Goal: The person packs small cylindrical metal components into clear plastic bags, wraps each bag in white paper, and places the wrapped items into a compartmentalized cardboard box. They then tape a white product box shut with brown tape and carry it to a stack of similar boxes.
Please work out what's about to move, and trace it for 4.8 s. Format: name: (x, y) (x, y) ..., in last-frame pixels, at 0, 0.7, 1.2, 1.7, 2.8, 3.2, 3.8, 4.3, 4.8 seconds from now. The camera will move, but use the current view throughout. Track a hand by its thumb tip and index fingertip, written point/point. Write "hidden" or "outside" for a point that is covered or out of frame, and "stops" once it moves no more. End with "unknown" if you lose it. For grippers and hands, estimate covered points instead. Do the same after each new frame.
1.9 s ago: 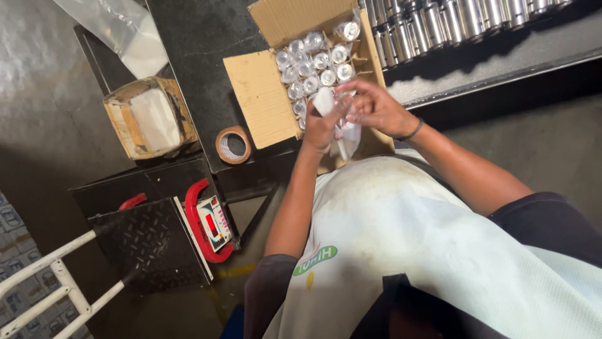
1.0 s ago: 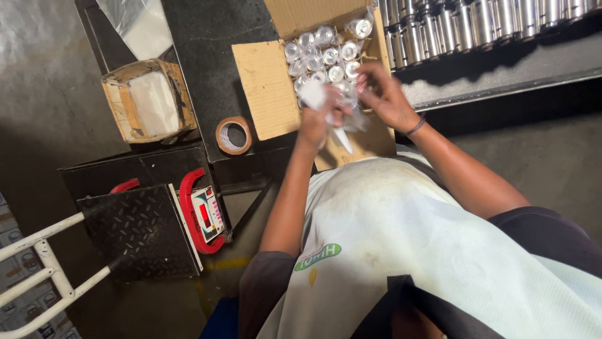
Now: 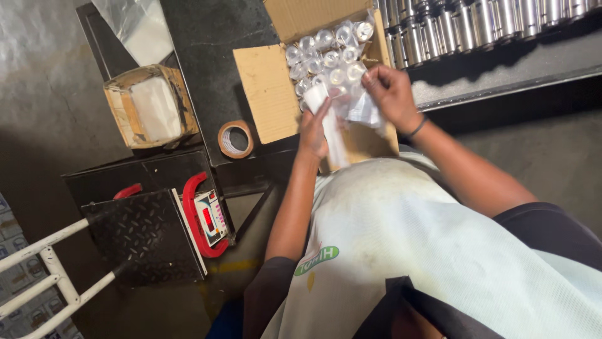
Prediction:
white bundle of plastic bags: (327, 124) (304, 113) (319, 107) (338, 117) (321, 108) (310, 104) (329, 101) (335, 110) (330, 135)
shiny metal cylinder: (356, 65) (357, 90) stops
shiny metal cylinder: hidden hidden (472, 27) (366, 101) (365, 109) stops
clear plastic bag: (352, 58) (357, 90) stops
clear plastic bag: (356, 96) (334, 109) (349, 95) (369, 109) (365, 112) stops
clear plastic bag: hidden hidden hidden hidden (363, 113) (338, 106) (361, 100) (372, 105) (379, 94)
left hand: (331, 102)/(334, 94) (316, 106)/(309, 114) (332, 98)/(330, 99) (353, 101)/(358, 101) (339, 93)/(334, 93) (322, 101)/(315, 102) (345, 90)/(336, 100) (341, 83)/(347, 84) (332, 114)/(336, 111)
right hand: (358, 89)/(362, 89) (383, 61)/(395, 40) (463, 47)/(478, 44) (377, 108)/(368, 96) (357, 103)/(366, 87) unknown

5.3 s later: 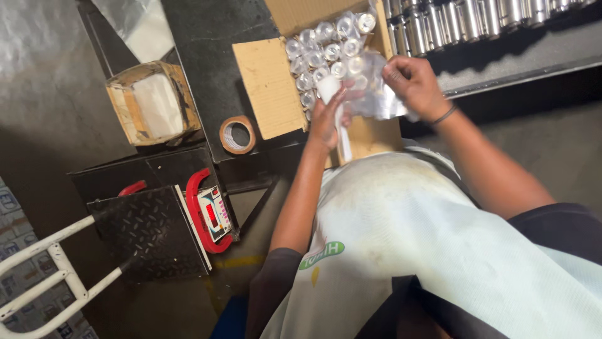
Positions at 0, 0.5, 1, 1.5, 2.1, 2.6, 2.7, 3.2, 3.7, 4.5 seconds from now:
white bundle of plastic bags: (337, 115) (328, 98) (368, 106) (328, 128) (347, 117) (347, 115) (337, 107) (339, 104) (350, 100) (335, 127)
shiny metal cylinder: hidden hidden (387, 103) (379, 80) stops
clear plastic bag: (374, 89) (356, 93) (357, 88) (377, 80) stops
clear plastic bag: hidden hidden hidden hidden hidden (379, 88) (382, 104) (365, 99) (379, 93) (379, 109)
left hand: (346, 91)/(350, 85) (341, 96)/(333, 98) (369, 105)/(369, 91) (329, 98)/(333, 104) (341, 97)/(348, 86) (356, 94)/(356, 81) (356, 91)/(355, 91) (351, 102)/(343, 101) (364, 94)/(354, 101) (340, 97)/(344, 101)
right hand: (375, 81)/(376, 86) (430, 54)/(458, 31) (391, 108)/(388, 93) (376, 92)/(374, 69) (362, 99)/(363, 84) (383, 80)/(386, 86) (385, 96)/(392, 86) (445, 96)/(459, 69) unknown

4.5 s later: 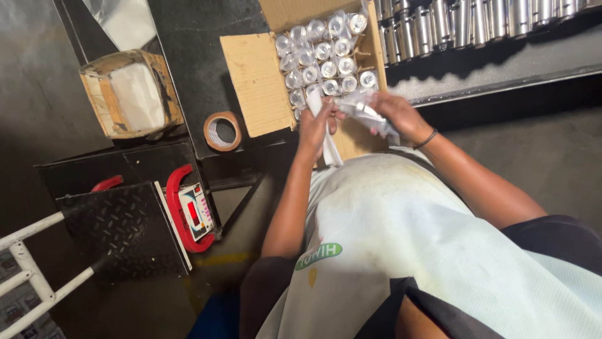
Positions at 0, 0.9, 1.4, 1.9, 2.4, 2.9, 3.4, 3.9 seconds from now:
white printed cardboard box: (327, 68) (327, 68) (327, 68) (327, 68) (327, 68) (327, 68) (329, 76) (314, 105)
white bundle of plastic bags: (323, 127) (339, 121) (308, 107) (321, 97) (311, 121) (291, 145) (307, 125) (249, 111)
shiny metal cylinder: (365, 110) (365, 63) (365, 63) (365, 63) (365, 63) (365, 63) hidden hidden
shiny metal cylinder: hidden hidden hidden (393, 83) (384, 102) (366, 39) hidden hidden
clear plastic bag: (367, 111) (365, 63) (365, 63) (365, 63) (365, 63) (365, 63) hidden hidden
clear plastic bag: hidden (338, 95) (341, 99) (351, 92) (364, 101) (366, 39) hidden hidden
left hand: (329, 97)/(332, 102) (325, 101)/(328, 88) (330, 102)/(326, 103) (334, 89)/(326, 98) (314, 95)/(318, 104) (303, 140)/(302, 145) (318, 110)/(316, 112) (283, 124)/(237, 100)
right hand: (374, 94)/(363, 91) (343, 89)/(352, 88) (374, 93)/(382, 67) (402, 78)/(395, 89) (379, 107)/(375, 86) (400, 53)/(394, 62) (404, 95)/(394, 105) (349, 113)/(376, 73)

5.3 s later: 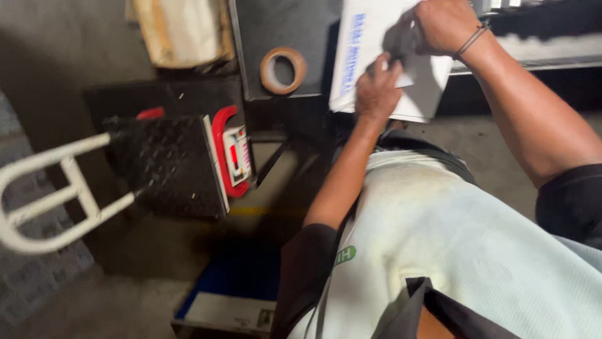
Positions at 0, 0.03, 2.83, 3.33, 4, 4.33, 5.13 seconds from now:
white printed cardboard box: (393, 52) (394, 53) (385, 64) (395, 66) (395, 66) (393, 63) (240, 137)
brown tape roll: (283, 71) (283, 71) hidden hidden (313, 107) (275, 67) (275, 67)
white bundle of plastic bags: hidden hidden hidden (358, 127) (303, 142) (352, 139) (278, 182)
left hand: (397, 80)/(400, 57) (399, 81)/(401, 59) (380, 102)/(371, 100) (371, 124)/(365, 119) (315, 133)/(312, 131) (345, 95)/(345, 92) (289, 168)/(275, 171)
right hand: (387, 59)/(383, 28) (372, 57)/(365, 27) (331, 26)/(342, 29) (368, 106)/(366, 115) (304, 127)/(310, 116) (402, 35)/(400, 23) (226, 38)/(235, 54)

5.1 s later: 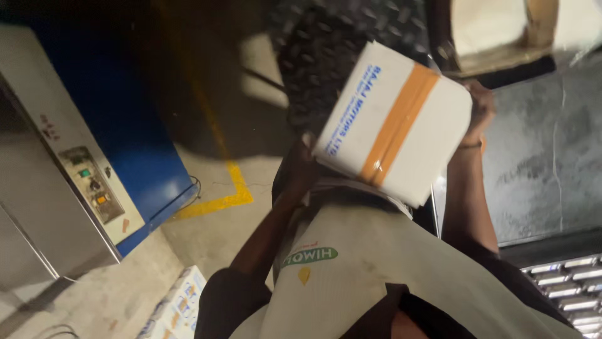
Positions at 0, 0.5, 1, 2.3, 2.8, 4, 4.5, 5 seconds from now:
white printed cardboard box: (395, 122) (352, 51) (335, 57) outside outside outside outside outside
white bundle of plastic bags: (308, 141) (271, 118) (256, 32) (360, 336) outside outside outside outside
left hand: (330, 152)/(318, 133) (289, 104)/(287, 95) outside (343, 331)/(342, 325) outside outside outside outside
right hand: (490, 85)/(470, 93) (445, 56)/(440, 59) outside outside outside outside outside unknown

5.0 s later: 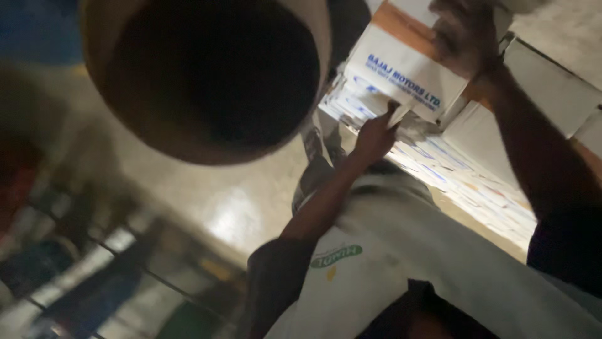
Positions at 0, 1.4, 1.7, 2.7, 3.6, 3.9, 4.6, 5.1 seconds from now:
white bundle of plastic bags: (399, 115) (442, 266) outside outside outside outside outside outside
left hand: (400, 118)/(394, 110) (438, 276)/(435, 268) outside outside outside outside outside outside

